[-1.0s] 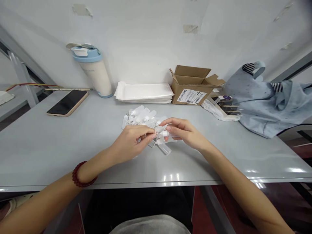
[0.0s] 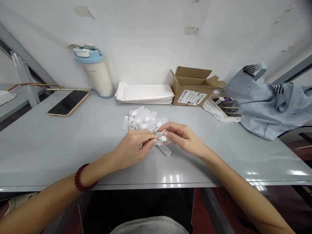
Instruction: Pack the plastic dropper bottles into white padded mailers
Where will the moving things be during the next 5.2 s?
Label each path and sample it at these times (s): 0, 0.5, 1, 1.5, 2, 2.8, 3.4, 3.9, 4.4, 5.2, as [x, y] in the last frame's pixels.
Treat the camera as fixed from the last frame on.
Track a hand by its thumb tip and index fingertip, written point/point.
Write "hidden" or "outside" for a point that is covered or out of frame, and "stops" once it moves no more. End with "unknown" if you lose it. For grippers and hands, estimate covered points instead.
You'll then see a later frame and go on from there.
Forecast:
left hand: [155, 139]/[157, 146] [156, 139]/[157, 144] [156, 138]/[156, 143] [156, 140]/[156, 146] [155, 136]/[155, 141] [185, 154]/[192, 148] [191, 163]/[198, 157] [192, 165]/[196, 154] [195, 179]/[198, 168] [118, 95]/[121, 98]
right hand: [164, 133]/[158, 133] [164, 132]/[159, 131] [164, 132]/[160, 130] [163, 133]/[158, 133] [164, 128]/[160, 126] [177, 123]/[172, 125] [179, 123]/[175, 125] [181, 124]/[176, 123] [181, 124]/[175, 122] [156, 101]/[155, 95]

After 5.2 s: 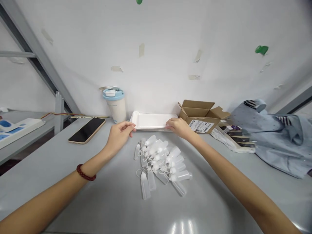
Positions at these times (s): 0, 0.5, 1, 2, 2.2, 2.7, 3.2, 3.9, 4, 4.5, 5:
white padded mailer: [154, 121] [154, 120] [167, 143] [178, 167] [184, 160] [196, 140] [190, 149] [185, 150] [183, 152] [180, 154] [188, 149]
clear plastic dropper bottle: hidden hidden hidden hidden hidden hidden hidden hidden [152, 136] [152, 136] [149, 143]
left hand: [135, 127]/[136, 129] [135, 133]/[135, 137] [141, 139]/[138, 148] [157, 168]/[147, 183] [150, 160]/[151, 166] [150, 158]/[156, 155] [149, 159]/[155, 153] [144, 151]/[150, 148] [142, 152]/[151, 147] [142, 149]/[148, 140] [144, 149]/[147, 144]
right hand: [166, 129]/[165, 123] [166, 130]/[165, 124] [195, 156]/[188, 153] [188, 179]/[180, 154] [195, 168]/[189, 147] [202, 151]/[201, 136] [197, 157]/[192, 142] [195, 160]/[189, 144] [194, 161]/[187, 145] [193, 163]/[187, 147] [195, 160]/[193, 141]

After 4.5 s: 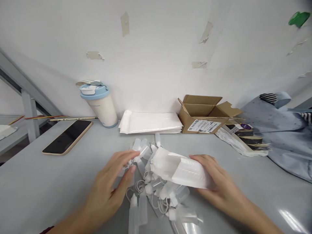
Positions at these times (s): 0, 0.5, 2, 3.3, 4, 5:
white padded mailer: [182, 170] [192, 164] [205, 146] [184, 178] [187, 176] [191, 183]
clear plastic dropper bottle: hidden hidden hidden [163, 173] [176, 169] hidden
left hand: [132, 167]/[140, 154] [136, 161]/[141, 152] [150, 215]/[163, 206] [137, 183]/[152, 172] [140, 182]/[147, 165] unknown
right hand: [198, 179]/[191, 159] [201, 176]/[199, 153] [205, 164]/[209, 146] [195, 183]/[186, 164] [201, 181]/[195, 162] [190, 209]/[177, 182]

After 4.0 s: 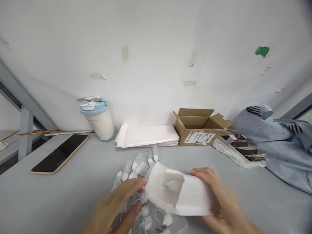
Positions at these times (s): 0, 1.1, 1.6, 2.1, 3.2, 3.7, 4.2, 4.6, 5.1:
white padded mailer: [184, 193] [189, 201] [194, 202] [201, 195] [197, 159] [198, 158] stops
white padded mailer: [147, 135] [147, 135] [147, 135] [147, 135] [147, 135] [148, 134] [169, 175] [168, 177] [179, 191]
right hand: [200, 198]/[191, 176] [189, 233]/[174, 201] outside/[173, 223] [209, 195]/[195, 189] [213, 177]/[187, 161] [198, 169]/[188, 157] [206, 191]/[189, 175] [205, 186]/[186, 169] [196, 201]/[178, 184]

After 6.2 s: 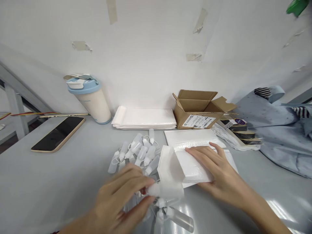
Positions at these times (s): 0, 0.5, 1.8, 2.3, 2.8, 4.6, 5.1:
white padded mailer: [197, 165] [189, 175] [190, 160] [187, 171] [187, 175] [191, 160] [188, 172]
clear plastic dropper bottle: [159, 223] [159, 223] [158, 226] [145, 174] [161, 176] hidden hidden
clear plastic dropper bottle: [180, 218] [180, 218] [180, 218] [180, 218] [180, 218] hidden [168, 179]
left hand: [149, 190]/[156, 187] [141, 185]/[159, 176] [153, 223]/[163, 225] [134, 182]/[143, 166] [140, 178]/[151, 168] unknown
right hand: [196, 172]/[187, 152] [191, 181]/[179, 160] [196, 168]/[190, 146] [190, 177]/[182, 155] [190, 180]/[182, 156] [197, 170]/[191, 146] [191, 179]/[180, 157]

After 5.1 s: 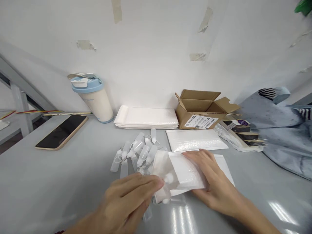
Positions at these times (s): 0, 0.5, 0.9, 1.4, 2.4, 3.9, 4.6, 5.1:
white padded mailer: [190, 172] [267, 140] [200, 155] [176, 177] [191, 184] [202, 140] stops
clear plastic dropper bottle: [171, 178] [189, 166] [201, 158] hidden hidden hidden hidden hidden
left hand: [150, 189]/[163, 185] [139, 181]/[151, 173] [144, 181]/[154, 169] unknown
right hand: [193, 179]/[183, 156] [241, 144]/[242, 128] [205, 167]/[205, 142] [180, 194]/[178, 172] [190, 212]/[170, 196] [193, 157]/[190, 140] [193, 158]/[192, 140] [199, 155]/[202, 136]

